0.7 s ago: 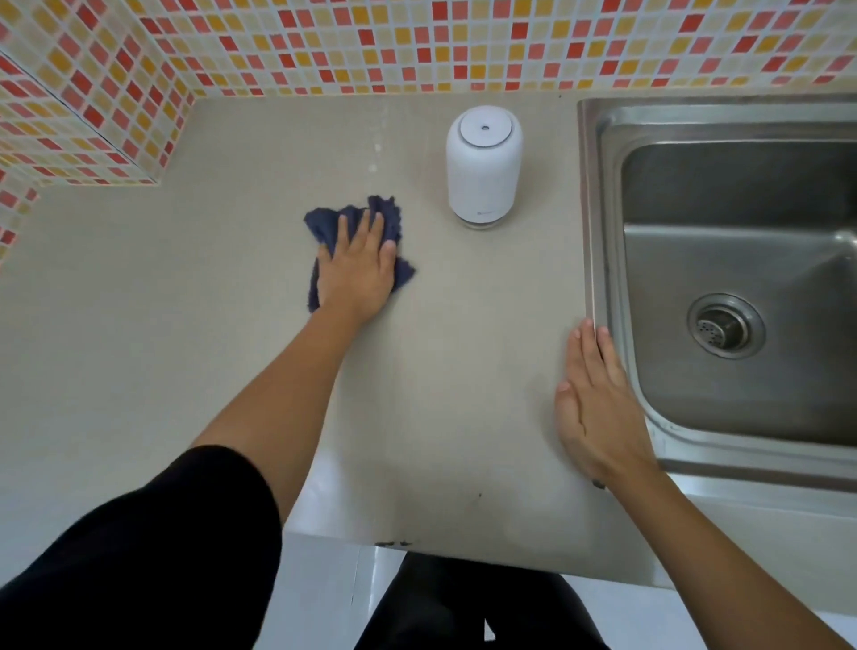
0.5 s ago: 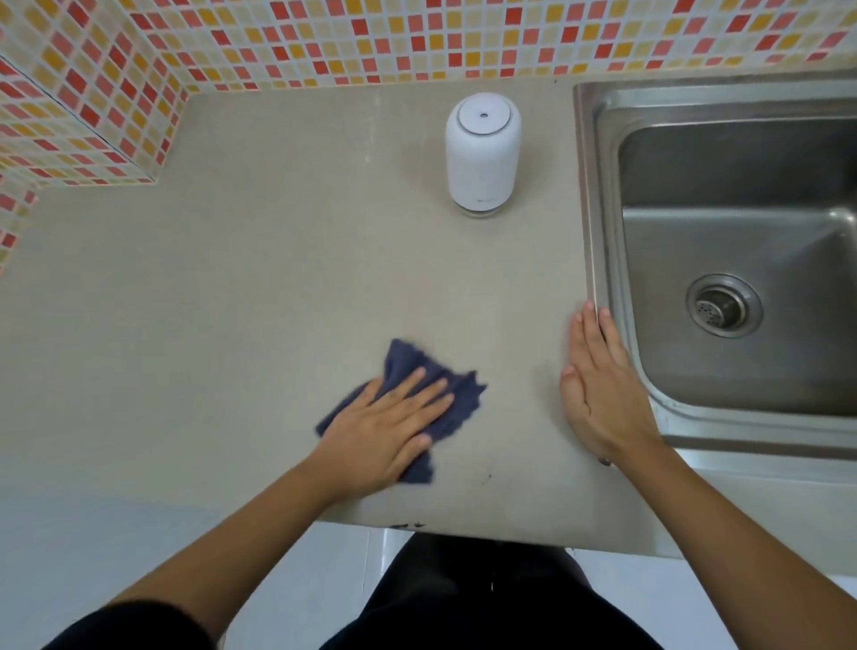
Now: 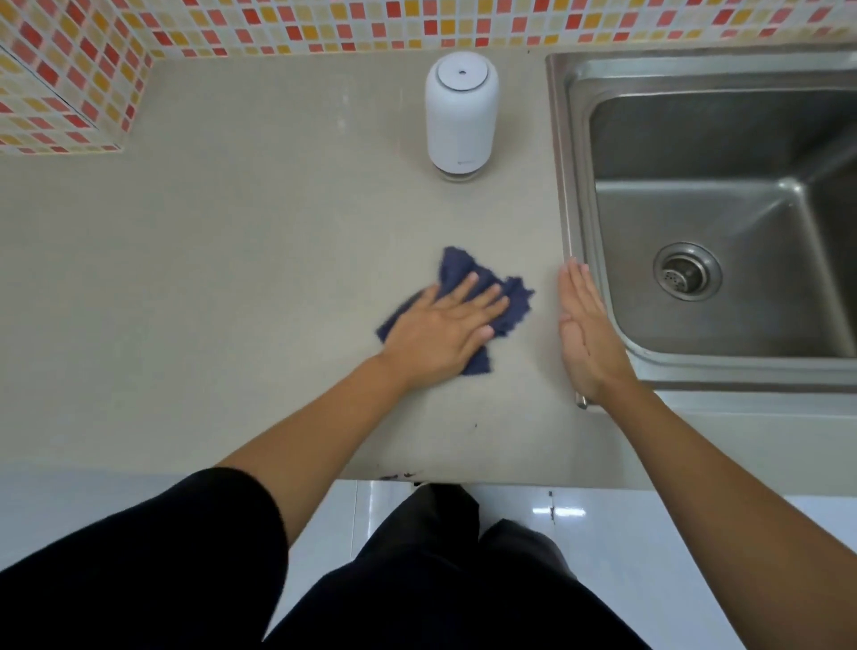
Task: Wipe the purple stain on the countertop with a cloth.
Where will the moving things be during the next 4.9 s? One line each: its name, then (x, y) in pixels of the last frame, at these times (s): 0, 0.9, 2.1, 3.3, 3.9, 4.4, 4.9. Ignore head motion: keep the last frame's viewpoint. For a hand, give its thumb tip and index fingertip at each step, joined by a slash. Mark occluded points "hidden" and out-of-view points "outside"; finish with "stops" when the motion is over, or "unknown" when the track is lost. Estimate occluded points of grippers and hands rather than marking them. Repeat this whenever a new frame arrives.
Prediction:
dark blue cloth: (455, 310) (376, 436) (109, 396) (245, 427) (254, 417) (102, 460) (101, 392)
left hand: (485, 328)/(494, 299) (396, 470)/(410, 422) (111, 378)/(80, 364) (238, 407)/(227, 397) (257, 405)/(263, 390) (107, 446)/(113, 448) (112, 363)/(80, 348)
right hand: (564, 313)/(563, 269) (561, 373)/(563, 312) (374, 380)/(379, 315) (386, 338)/(401, 282) (343, 331)/(358, 277) (306, 351)/(319, 295) (307, 354)/(320, 297)

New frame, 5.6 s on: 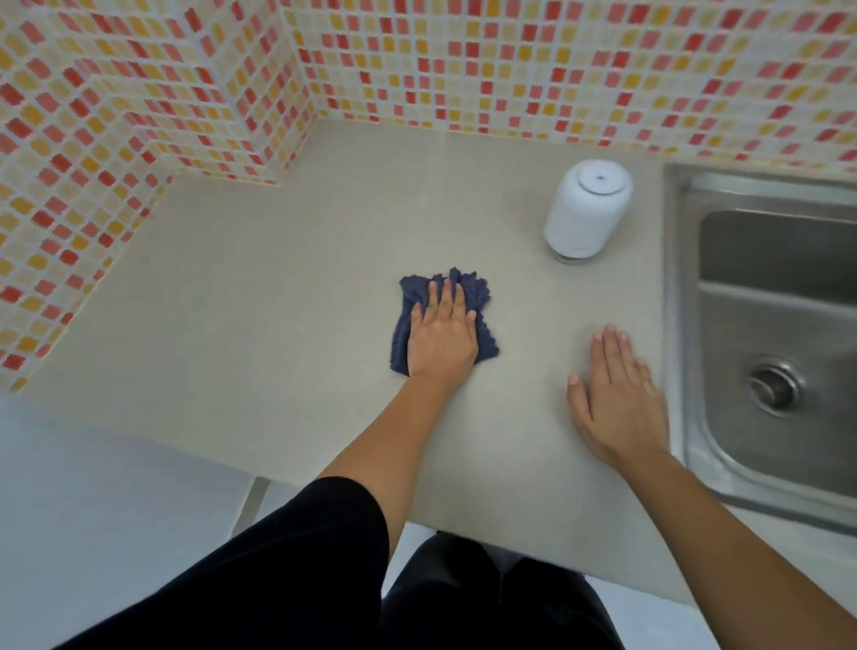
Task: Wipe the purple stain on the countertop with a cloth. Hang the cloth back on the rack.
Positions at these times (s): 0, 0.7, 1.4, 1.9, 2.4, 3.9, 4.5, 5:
dark blue cloth: (443, 320) (484, 433) (584, 459) (655, 580) outside outside outside outside
left hand: (468, 312)/(453, 284) (511, 426)/(509, 402) (616, 485)/(622, 449) (733, 620)/(685, 563) outside outside outside outside
right hand: (577, 379)/(602, 338) (672, 419)/(677, 366) (703, 469)/(697, 408) (838, 562)/(829, 505) outside outside outside outside

